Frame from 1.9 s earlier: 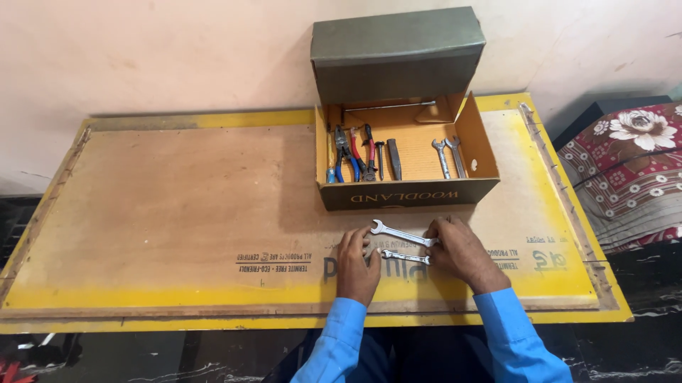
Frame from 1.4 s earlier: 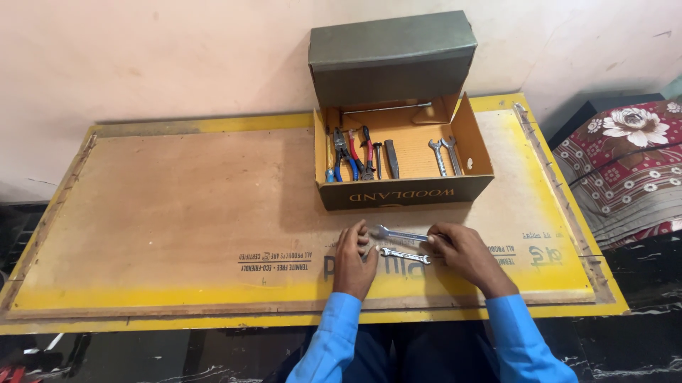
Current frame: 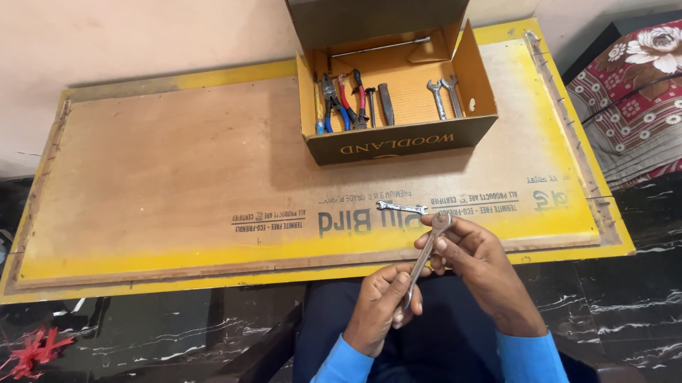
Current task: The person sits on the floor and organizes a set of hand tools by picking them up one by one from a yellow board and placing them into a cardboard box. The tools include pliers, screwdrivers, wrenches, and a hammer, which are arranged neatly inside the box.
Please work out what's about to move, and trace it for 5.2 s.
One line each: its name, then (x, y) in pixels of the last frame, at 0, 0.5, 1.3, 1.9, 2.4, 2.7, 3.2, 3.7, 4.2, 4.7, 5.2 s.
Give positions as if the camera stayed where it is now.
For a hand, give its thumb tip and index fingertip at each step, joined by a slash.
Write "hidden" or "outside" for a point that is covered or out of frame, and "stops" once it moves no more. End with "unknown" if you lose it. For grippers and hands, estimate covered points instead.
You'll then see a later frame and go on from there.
larger silver open-ended wrench: (422, 261) (423, 260) (424, 255) (413, 271) (413, 254) (420, 243) (455, 170) (425, 75) (421, 109) stops
left hand: (407, 272)/(428, 275) (404, 264)/(437, 274) (414, 272)/(426, 273) (398, 269)/(419, 291) (402, 264)/(423, 279) (406, 263)/(417, 253) (395, 245)/(401, 237) (387, 155)/(389, 146) (385, 131)/(387, 121) stops
right hand: (437, 240)/(424, 223) (430, 234)/(418, 224) (422, 254)/(426, 248) (417, 263)/(407, 253) (413, 256)/(407, 253) (423, 245)/(417, 241) (454, 169)/(446, 159) (419, 69)/(421, 66) (420, 109)/(425, 98) (423, 119)/(428, 104) (425, 115)/(427, 101)

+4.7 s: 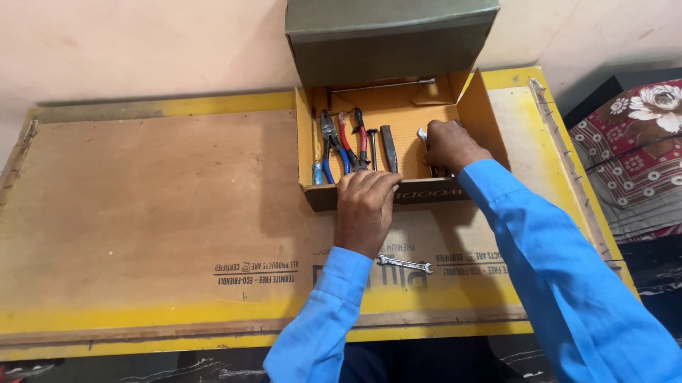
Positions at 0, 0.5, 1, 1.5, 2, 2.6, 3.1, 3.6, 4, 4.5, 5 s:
small silver open-ended wrench: (405, 264) (405, 264) (405, 264) (405, 264) (403, 268) (410, 291) (434, 326) (445, 327) (446, 327) (434, 331) (435, 332)
left hand: (395, 187)/(399, 176) (397, 187)/(402, 176) (396, 187)/(399, 176) (385, 241)/(387, 223) (382, 275)/(381, 256) (390, 291)/(390, 287) (417, 329)/(435, 332) (435, 352)/(451, 349) (431, 347)/(447, 350) (432, 348)/(444, 353) (428, 353)/(438, 372)
right hand: (428, 160)/(433, 144) (431, 156)/(433, 141) (472, 143)/(473, 136) (432, 268)/(436, 249) (422, 277)/(424, 268) (432, 291)/(432, 285) (435, 311)/(433, 304) (449, 299)/(436, 290) (456, 314)/(441, 293) (445, 332)/(435, 314) (440, 334)/(434, 322)

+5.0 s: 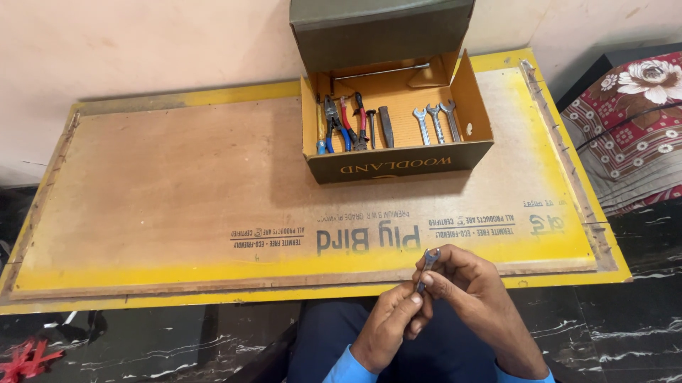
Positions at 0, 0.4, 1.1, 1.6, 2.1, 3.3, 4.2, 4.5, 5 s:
small silver open-ended wrench: (423, 279) (423, 274) (423, 241) (430, 117) (400, 118) (412, 137) (403, 130) stops
left hand: (416, 295)/(425, 313) (416, 289)/(431, 308) (404, 263)/(427, 280) (382, 221)/(392, 227) (370, 154)/(368, 145) (373, 156)/(371, 147) (362, 147)/(365, 144) (323, 123)/(323, 104) (317, 126)/(296, 96)
right hand: (426, 279)/(422, 271) (426, 273)/(418, 261) (424, 243)/(422, 237) (427, 120)/(427, 116) (401, 117)/(402, 114) (416, 132)/(416, 126) (427, 112)/(437, 126) stops

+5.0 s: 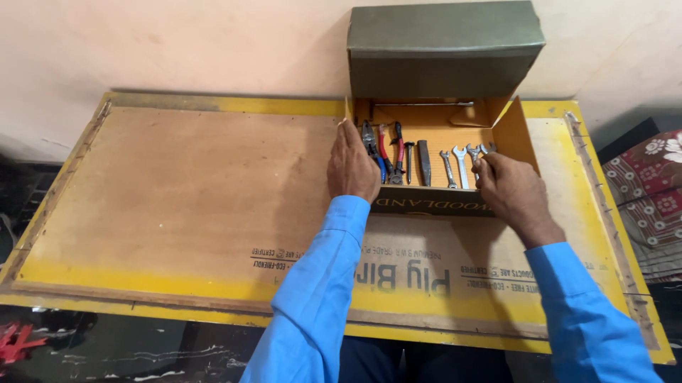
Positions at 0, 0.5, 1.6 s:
right hand: (481, 160)/(482, 168) (470, 173)/(474, 169) (464, 167)/(474, 177)

